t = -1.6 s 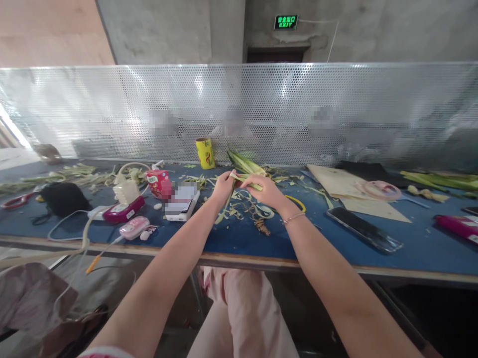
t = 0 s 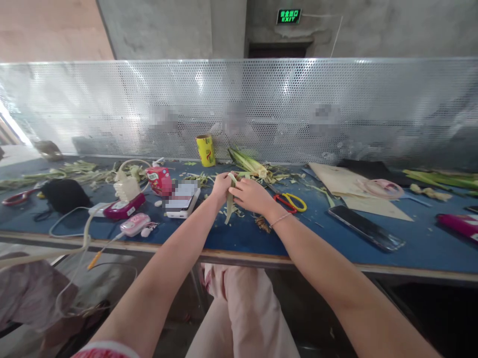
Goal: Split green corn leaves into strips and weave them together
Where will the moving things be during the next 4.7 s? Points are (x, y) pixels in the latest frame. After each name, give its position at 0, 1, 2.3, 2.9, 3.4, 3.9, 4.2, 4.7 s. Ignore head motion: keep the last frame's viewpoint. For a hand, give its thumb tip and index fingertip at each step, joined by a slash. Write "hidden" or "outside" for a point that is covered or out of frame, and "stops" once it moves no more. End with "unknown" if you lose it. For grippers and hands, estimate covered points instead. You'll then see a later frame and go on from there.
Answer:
pale green corn leaf strips: (232, 185) (245, 174) (250, 174) (247, 172) (247, 177) (244, 177) stops
left hand: (235, 173)/(237, 177) (241, 172)/(238, 174) (252, 178)/(248, 178) (246, 173)/(243, 174) (245, 173)/(242, 175) (256, 183)/(250, 184) (254, 177)/(251, 180) (241, 171)/(240, 179)
right hand: (234, 197)/(229, 193) (242, 175)/(244, 180) (255, 166)/(251, 175) (257, 167)/(260, 167) (266, 162)/(269, 171) (246, 174)/(245, 174) (248, 173)/(246, 173) (251, 170)/(250, 177)

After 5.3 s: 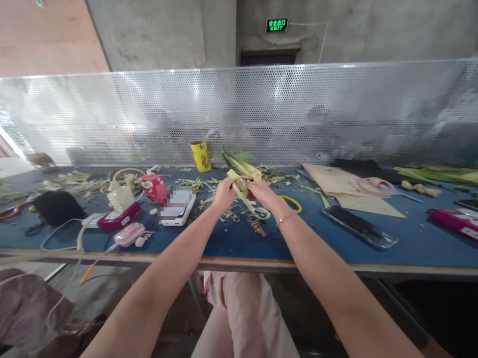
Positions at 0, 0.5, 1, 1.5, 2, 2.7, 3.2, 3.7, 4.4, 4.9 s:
pale green corn leaf strips: (240, 186) (241, 186) (243, 188) (241, 188) (242, 186) (247, 187) (243, 188) (235, 181) (238, 180) (250, 177)
left hand: (240, 182)/(240, 188) (242, 182)/(242, 187) (248, 184)/(245, 188) (247, 186)/(247, 187) (247, 187)/(248, 185) (238, 193)/(243, 187) (245, 182)/(242, 188) (227, 172)/(229, 182) (229, 176)/(229, 183) (235, 173)/(228, 186)
right hand: (241, 185)/(245, 191) (246, 175)/(247, 182) (249, 175)/(241, 180) (248, 171)/(255, 182) (249, 182)/(255, 183) (246, 187)/(252, 184) (242, 191)/(241, 188) (245, 173)/(243, 189) (248, 173)/(251, 183) (267, 165)/(266, 175)

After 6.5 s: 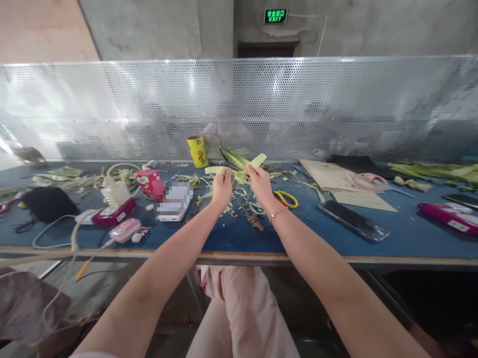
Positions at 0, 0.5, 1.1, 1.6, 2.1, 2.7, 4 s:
left hand: (231, 168)/(229, 180) (234, 168)/(231, 179) (235, 171)/(234, 185) (244, 176)/(238, 190) (239, 176)/(239, 188) (235, 172)/(234, 183) (235, 168)/(232, 179)
right hand: (248, 164)/(241, 170) (252, 164)/(249, 178) (241, 169)/(243, 179) (249, 164)/(247, 175) (244, 168)/(246, 176) (247, 168)/(248, 175) (249, 166)/(249, 174)

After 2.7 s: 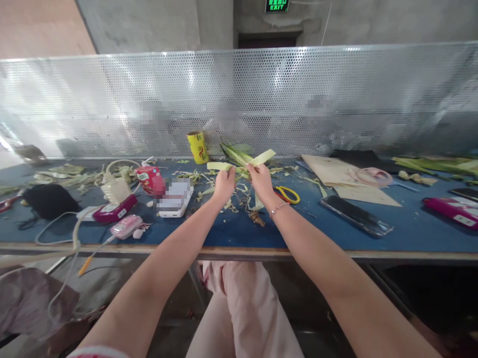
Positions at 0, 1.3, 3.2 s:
left hand: (235, 167)/(234, 178) (235, 164)/(233, 175) (237, 171)/(236, 169)

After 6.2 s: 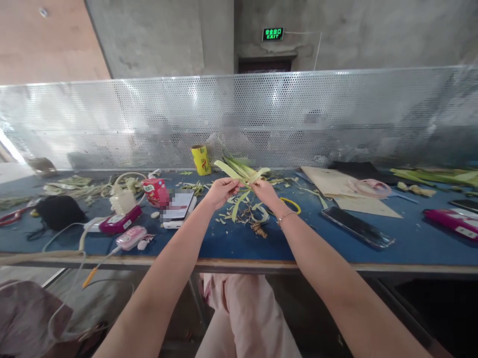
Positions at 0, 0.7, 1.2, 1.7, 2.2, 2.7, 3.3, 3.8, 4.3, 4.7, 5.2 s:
pale green corn leaf strips: (245, 183) (249, 188) (244, 188) (234, 191) (238, 190) (240, 185) (245, 187) (244, 186) (238, 182) (234, 179) (234, 180)
left hand: (242, 181)/(242, 185) (249, 189)/(243, 195) (244, 187)/(241, 188) (231, 185)/(232, 184) (238, 188)/(233, 188) (238, 194)/(236, 195) (248, 194)/(243, 191) (247, 193)/(245, 192) (234, 183)/(232, 185) (229, 185)/(229, 187) (231, 185)/(229, 187)
right hand: (247, 183)/(251, 190) (247, 179)/(246, 179) (243, 182)/(242, 178) (247, 194)/(240, 176) (237, 190)/(230, 184) (243, 192)/(238, 180) (242, 186)/(245, 194) (243, 181)/(244, 191) (246, 184)/(246, 183) (250, 183)/(240, 181) (247, 185)/(236, 174)

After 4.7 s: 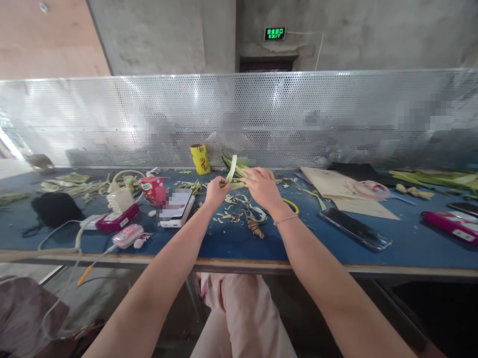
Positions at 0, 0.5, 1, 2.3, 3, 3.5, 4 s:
pale green corn leaf strips: (232, 179) (232, 180) (235, 182) (242, 187) (243, 185) (243, 185) (239, 184)
left hand: (227, 185)/(227, 186) (229, 185)/(227, 186) (232, 184)/(230, 186) (238, 196)/(238, 197) (243, 196)/(240, 191) (248, 188)/(240, 190) (238, 178)/(237, 187)
right hand: (248, 183)/(238, 181) (245, 185)/(234, 174) (247, 188)/(248, 194) (246, 177)/(242, 179) (242, 182)/(242, 185) stops

